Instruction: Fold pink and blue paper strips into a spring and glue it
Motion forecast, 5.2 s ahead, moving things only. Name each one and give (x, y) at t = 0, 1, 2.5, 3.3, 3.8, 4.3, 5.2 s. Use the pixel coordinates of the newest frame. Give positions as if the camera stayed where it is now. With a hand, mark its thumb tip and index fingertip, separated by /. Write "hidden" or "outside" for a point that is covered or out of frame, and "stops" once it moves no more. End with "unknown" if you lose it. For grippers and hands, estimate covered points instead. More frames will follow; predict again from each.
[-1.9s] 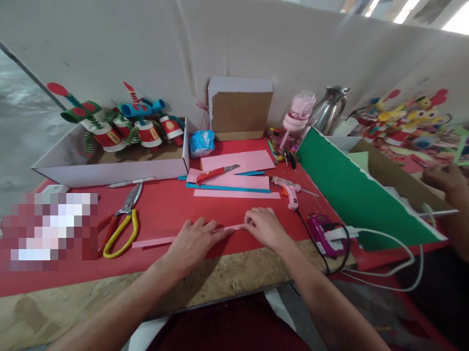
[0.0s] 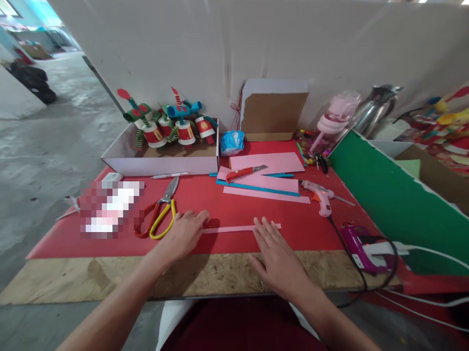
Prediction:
long folded pink paper strip: (229, 229) (241, 233) (246, 233) (238, 235) (248, 233) (257, 218) (260, 184)
left hand: (199, 225)/(205, 225) (212, 227)/(209, 231) (219, 268)/(211, 233) (219, 269)/(212, 233) (218, 241)/(218, 231) (226, 225)/(221, 233) (250, 208)/(240, 214)
right hand: (252, 253)/(250, 227) (249, 269)/(245, 233) (267, 256)/(262, 231) (237, 272)/(237, 234) (301, 256)/(296, 230) (310, 206)/(299, 190) (258, 181)/(255, 188)

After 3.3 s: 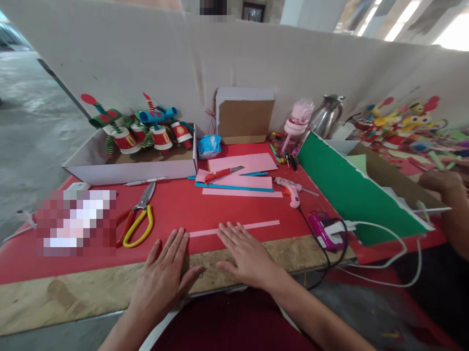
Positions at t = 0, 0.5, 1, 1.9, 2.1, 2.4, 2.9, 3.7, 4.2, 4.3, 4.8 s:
long folded pink paper strip: (216, 231) (227, 229) (232, 212) (234, 181) (228, 204) (209, 234) (204, 234) (202, 222) (196, 225) stops
blue paper strip: (235, 187) (235, 187) (235, 187) (235, 187) (235, 187) (235, 187) (235, 187) (238, 187) (229, 182) (229, 181) (224, 185)
left hand: (199, 266)/(190, 233) (197, 240)/(197, 230) (204, 223)/(200, 231) (226, 204)/(217, 211) (223, 223)/(215, 229) (226, 202)/(225, 214) (225, 208)/(223, 223) (204, 184)/(206, 185) (199, 178)/(204, 184) (202, 179)/(207, 186) (215, 195)/(213, 195)
right hand: (215, 266)/(216, 230) (275, 243)/(270, 221) (275, 196)/(267, 183) (232, 178)/(230, 186) (248, 169)/(246, 173) (221, 187)/(224, 195) (238, 180)/(238, 181) (247, 188)/(238, 187) (246, 180)/(236, 182) (244, 180)/(234, 182) (237, 183)/(226, 181)

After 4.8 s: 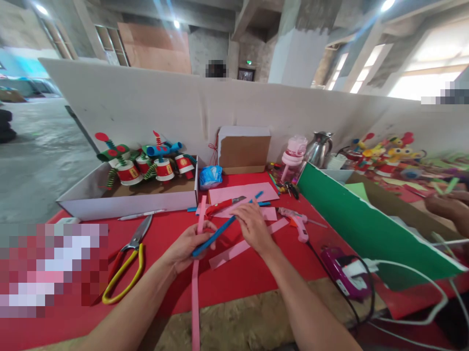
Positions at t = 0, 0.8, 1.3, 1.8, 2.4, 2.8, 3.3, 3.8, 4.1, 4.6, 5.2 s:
long folded pink paper strip: (196, 269) (195, 263) (196, 266) (193, 264) (194, 256) (195, 261) (195, 263) (194, 262) (194, 260) (199, 273) (199, 258)
flat pink paper strip: (242, 248) (242, 248) (242, 248) (242, 248) (242, 248) (242, 248) (238, 250) (239, 217) (250, 197) (244, 194) (244, 194)
blue paper strip: (229, 221) (213, 212) (215, 214) (218, 213) (235, 212) (237, 209) (237, 186) stops
blue paper strip: (264, 204) (249, 205) (254, 192) (225, 166) (197, 209) (198, 218) (197, 220) (197, 218) (198, 218) (208, 226) (235, 271)
left hand: (217, 230)/(214, 230) (209, 225)/(209, 224) (209, 226)/(209, 223) (210, 219)/(213, 219) (207, 216)/(207, 226) (206, 216)/(206, 226) (207, 217)/(208, 228) (207, 218)/(207, 228) (208, 218)/(208, 229) (216, 225)/(218, 237) (208, 215)/(203, 229)
right hand: (240, 216)/(228, 214) (259, 203)/(253, 203) (275, 178)/(271, 178) (247, 194)/(245, 196) (219, 231)/(215, 235) (225, 216)/(220, 219) (242, 251)/(240, 246) (239, 220)/(234, 223) (224, 203)/(223, 201) (222, 202)/(210, 209) (212, 240)/(214, 258)

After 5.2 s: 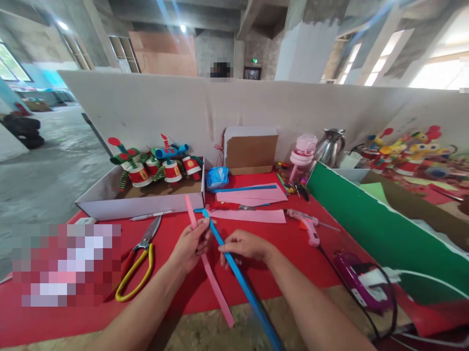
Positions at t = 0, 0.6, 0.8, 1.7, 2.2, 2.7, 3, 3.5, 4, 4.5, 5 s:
long folded pink paper strip: (205, 261) (206, 268) (205, 268) (201, 285) (203, 286) (204, 289) (199, 289) (200, 292) (199, 293) (209, 289) (211, 291)
blue paper strip: (240, 278) (247, 282) (253, 282) (261, 275) (268, 276) (263, 282) (263, 282) (263, 283) (263, 284) (266, 283) (268, 283)
left hand: (214, 218)/(209, 232) (220, 226)/(211, 238) (220, 226)/(212, 237) (222, 230)/(228, 239) (227, 233)/(227, 243) (230, 237)/(230, 242) (228, 231)/(225, 239) (228, 232)/(226, 240) stops
right hand: (218, 243)/(220, 262) (221, 225)/(215, 244) (220, 224)/(216, 240) (233, 213)/(232, 220) (230, 219)/(232, 224) (225, 225)/(228, 232) (224, 226)/(223, 228) (224, 228)/(224, 232) (224, 229)/(226, 233) stops

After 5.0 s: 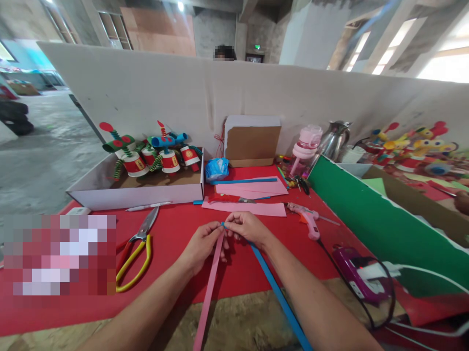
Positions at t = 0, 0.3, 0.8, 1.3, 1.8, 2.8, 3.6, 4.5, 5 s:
long folded pink paper strip: (211, 283) (210, 283) (209, 283) (206, 283) (203, 285) (202, 283) (197, 296) (196, 298) (194, 300)
pink hot glue gun: (308, 216) (308, 216) (308, 216) (308, 216) (308, 216) (308, 216) (309, 217) (298, 218) (293, 228)
left hand: (229, 226)/(227, 235) (229, 227)/(227, 235) (229, 227)/(226, 235) (230, 227)/(224, 234) (230, 228)/(225, 233) (232, 227)/(222, 233) (232, 229)/(223, 234) (234, 233)/(223, 237) (233, 234)/(223, 237)
right hand: (224, 224)/(226, 227) (222, 226)/(226, 228) (223, 227)/(227, 228) (223, 228)/(227, 229) (223, 227)/(227, 228) (235, 211)/(236, 211) (309, 227)/(309, 218) (287, 223)/(287, 217) (293, 214)/(280, 223)

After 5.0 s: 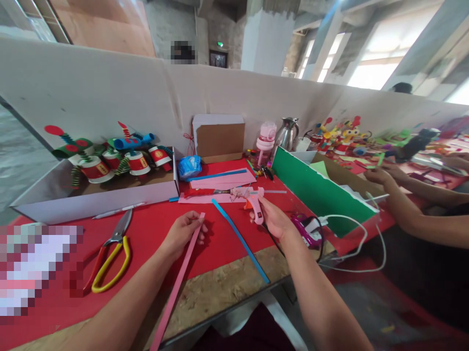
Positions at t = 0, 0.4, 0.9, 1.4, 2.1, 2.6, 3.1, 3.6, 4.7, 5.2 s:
long folded pink paper strip: (180, 275) (180, 276) (181, 280) (182, 282) (174, 282) (175, 285) stops
pink hot glue gun: (251, 198) (240, 200) (229, 211) (227, 211) (231, 207) (229, 208) (226, 208) (224, 209) stops
right hand: (257, 193)/(248, 202) (242, 202)/(236, 204) (233, 214)/(230, 225) (229, 219)/(228, 225) (234, 215)/(232, 218) (230, 217)/(230, 218) (228, 218)/(228, 215) (227, 219)/(224, 211) stops

